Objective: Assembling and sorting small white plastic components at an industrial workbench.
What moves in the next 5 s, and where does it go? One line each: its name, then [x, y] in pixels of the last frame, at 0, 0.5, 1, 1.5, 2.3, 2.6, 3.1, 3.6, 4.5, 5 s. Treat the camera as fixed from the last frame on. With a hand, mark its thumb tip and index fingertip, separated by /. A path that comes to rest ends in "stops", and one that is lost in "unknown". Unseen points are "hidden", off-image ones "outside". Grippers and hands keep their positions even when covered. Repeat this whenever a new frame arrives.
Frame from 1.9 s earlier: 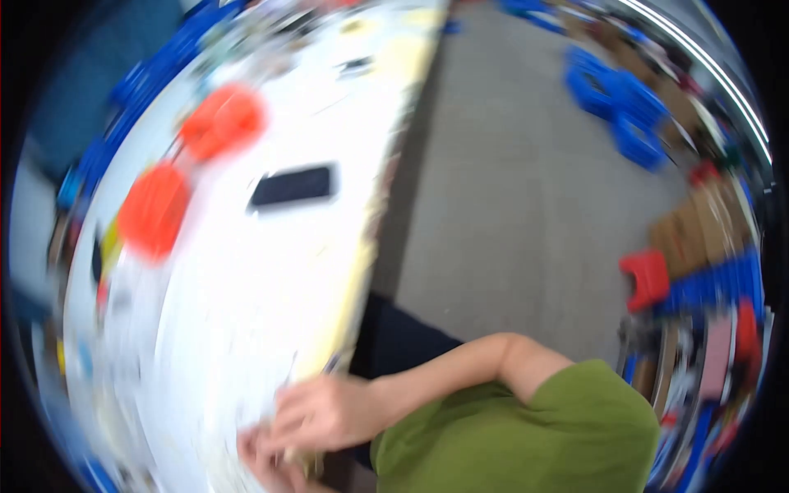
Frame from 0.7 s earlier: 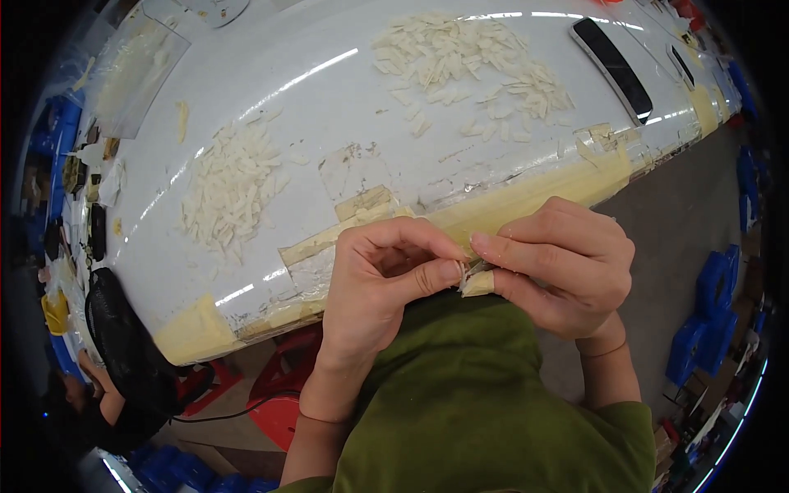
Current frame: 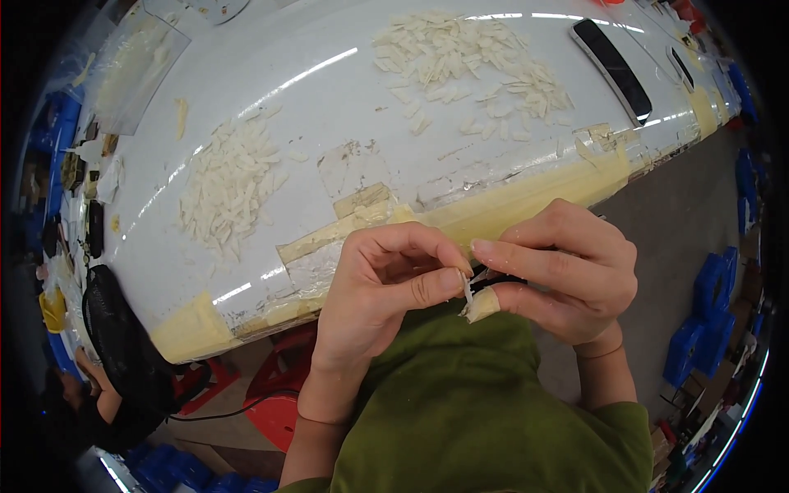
small metal craft knife: [485, 274] [511, 276] [526, 273] [535, 271] [530, 271] [558, 179] [550, 157] [549, 170] [582, 203] [554, 210]
small white plastic piece: [467, 288] [496, 290] [514, 284] [520, 282] [515, 282] hidden hidden hidden hidden hidden
small white plastic piece: hidden hidden hidden hidden hidden hidden hidden hidden [531, 204] [518, 215]
left hand: [459, 284]/[458, 262] [491, 285]/[490, 263] [512, 280]/[510, 256] [517, 278]/[516, 256] [509, 279]/[506, 256] [339, 211]/[326, 192] [376, 145]/[375, 134] [426, 133]/[431, 116] [523, 219]/[526, 178] [512, 227]/[511, 190]
right hand: [479, 298]/[477, 252] [502, 301]/[506, 254] [521, 284]/[526, 253] [532, 274]/[534, 250] [528, 272]/[528, 251] [539, 197]/[533, 166] [529, 163]/[506, 136] [546, 186]/[523, 155] [565, 223]/[567, 177] [550, 237]/[547, 184]

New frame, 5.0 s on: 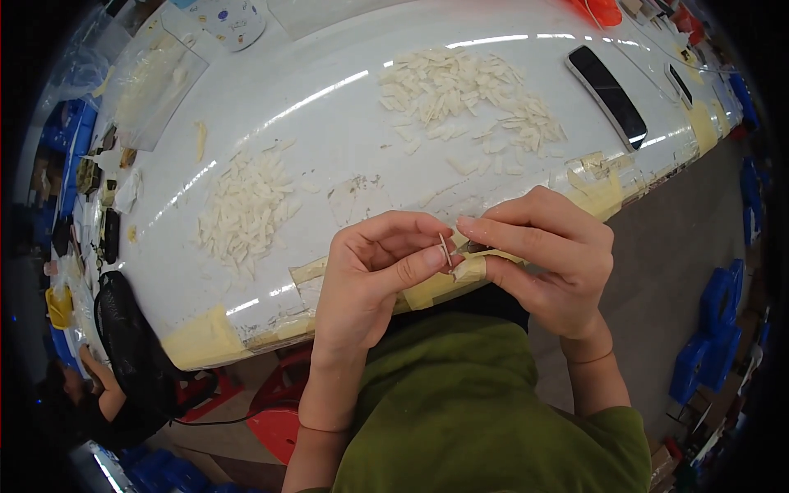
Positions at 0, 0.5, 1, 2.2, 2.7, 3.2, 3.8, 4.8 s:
small metal craft knife: [477, 246] [467, 261] [466, 272] [521, 219] [503, 254] [483, 274] [488, 274] [484, 281]
small white plastic piece: [445, 251] [447, 271] [447, 276] hidden hidden hidden hidden hidden
small white plastic piece: hidden hidden hidden hidden [476, 271] [465, 282] [473, 285] [467, 293]
left hand: [440, 261]/[439, 231] [436, 272]/[435, 251] [440, 279]/[439, 258] [436, 213]/[431, 195] [473, 272]/[460, 230] [458, 282]/[438, 258] [465, 285]/[429, 273] [458, 290]/[414, 282]
right hand: [478, 269]/[465, 226] [467, 277]/[458, 241] [474, 276]/[462, 255] [514, 230]/[504, 202] [495, 271]/[484, 241] [492, 280]/[483, 265] [491, 277]/[488, 263] [485, 288]/[482, 271]

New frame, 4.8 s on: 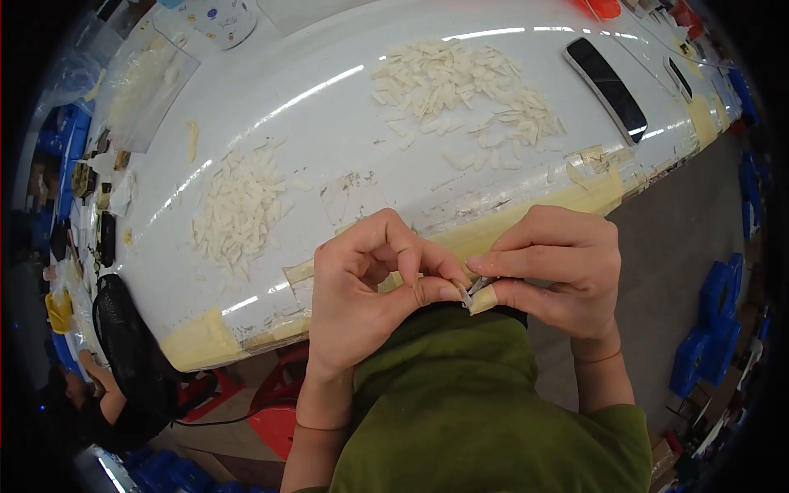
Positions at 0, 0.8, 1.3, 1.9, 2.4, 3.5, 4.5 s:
small metal craft knife: [482, 282] [506, 208] [468, 227] [465, 270] [463, 268] [462, 289] [445, 245]
small white plastic piece: hidden hidden hidden [415, 244] [437, 282] [446, 292] [328, 251]
left hand: [455, 293]/[407, 285] [262, 219]/[262, 201] [349, 199]/[346, 175] [408, 252]/[414, 233] [427, 286]/[428, 257] [447, 295]/[444, 276] [310, 250]/[300, 230]
right hand: [483, 289]/[480, 271] [488, 224]/[470, 196] [463, 241]/[436, 216] [460, 285]/[440, 254] [459, 287]/[451, 244] [476, 289]/[462, 267] [447, 254]/[425, 225]

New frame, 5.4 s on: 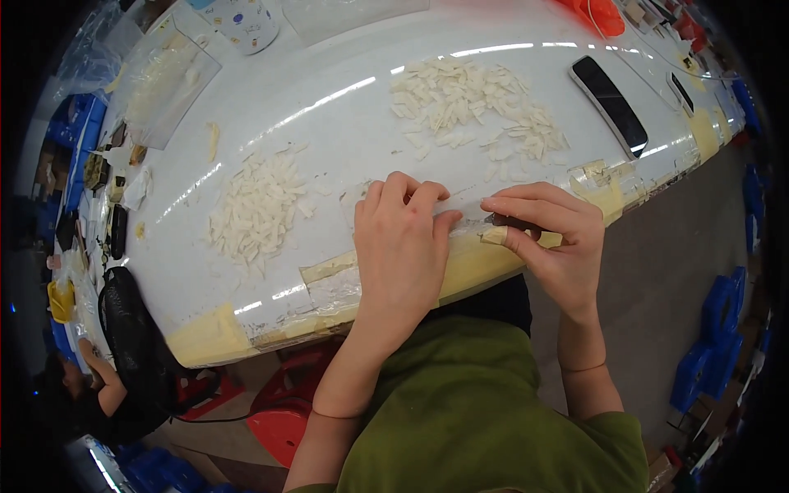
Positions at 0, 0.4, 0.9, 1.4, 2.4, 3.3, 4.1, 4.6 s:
small metal craft knife: [514, 223] [526, 224] [498, 254] [482, 271] [622, 199] [590, 201] [561, 226] [604, 267]
small white plastic piece: hidden hidden [457, 254] [460, 282] hidden hidden hidden hidden
left hand: [442, 211]/[438, 198] [431, 200]/[430, 190] [451, 254]/[455, 229] [454, 281]/[453, 260] [315, 217]/[300, 207] [517, 264]/[498, 241] [516, 224]/[546, 200] [479, 234]/[455, 195]
right hand: [502, 236]/[490, 207] [515, 238]/[500, 206] [497, 267]/[488, 239] [486, 278]/[478, 255] [600, 172]/[598, 177] [557, 191]/[554, 192] [507, 220]/[501, 205] [582, 280]/[583, 254]

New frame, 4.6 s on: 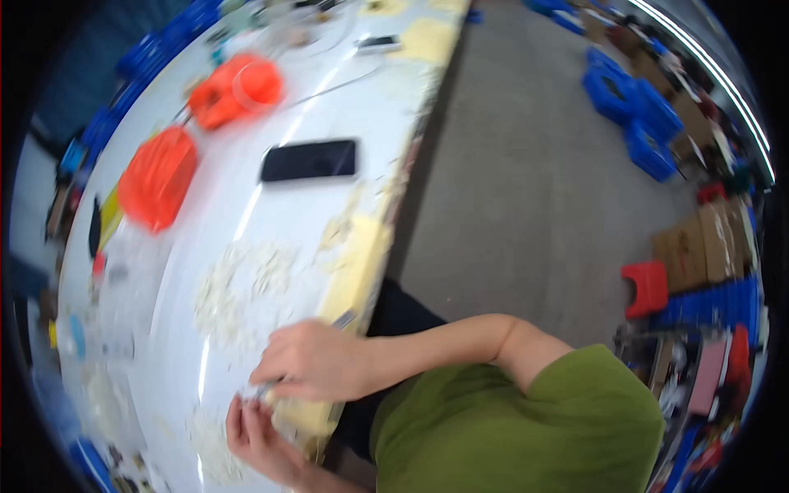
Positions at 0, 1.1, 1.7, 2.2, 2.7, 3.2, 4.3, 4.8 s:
small metal craft knife: [303, 355] [278, 407] [278, 413] [283, 414] [287, 413] [289, 407] [278, 376] [277, 400]
small white plastic piece: hidden hidden hidden hidden hidden hidden [258, 394] [277, 409]
left hand: [242, 406]/[231, 393] [274, 412]/[260, 402] [281, 419]/[270, 413] [285, 420]/[273, 415] [287, 420]/[276, 413] [285, 416]/[274, 410] [258, 395]/[253, 388] [275, 409]/[269, 403]
right hand: [282, 389]/[265, 380] [288, 407]/[266, 402] [288, 416]/[269, 409] [291, 415]/[273, 411] [296, 412]/[279, 410] [294, 396]/[276, 396] [289, 380]/[259, 379] [288, 400]/[266, 398]

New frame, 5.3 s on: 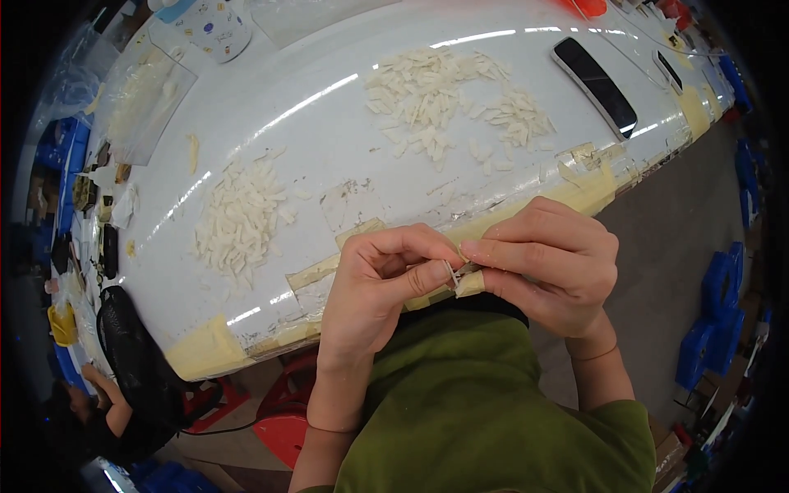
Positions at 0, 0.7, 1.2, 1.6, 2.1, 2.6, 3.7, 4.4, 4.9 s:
small metal craft knife: [493, 228] [517, 195] [506, 200] [515, 212] [489, 248] [482, 267] [487, 187] [432, 227] [443, 262]
small white plastic piece: hidden hidden hidden [450, 203] [463, 259] [465, 278] [369, 232] hidden hidden
left hand: [449, 269]/[453, 262] [235, 226]/[231, 210] [416, 194]/[426, 177] [443, 214]/[449, 194] [449, 258]/[450, 232] [454, 278]/[453, 252] [355, 236]/[348, 217] [312, 269]/[312, 248] [368, 287]/[362, 254]

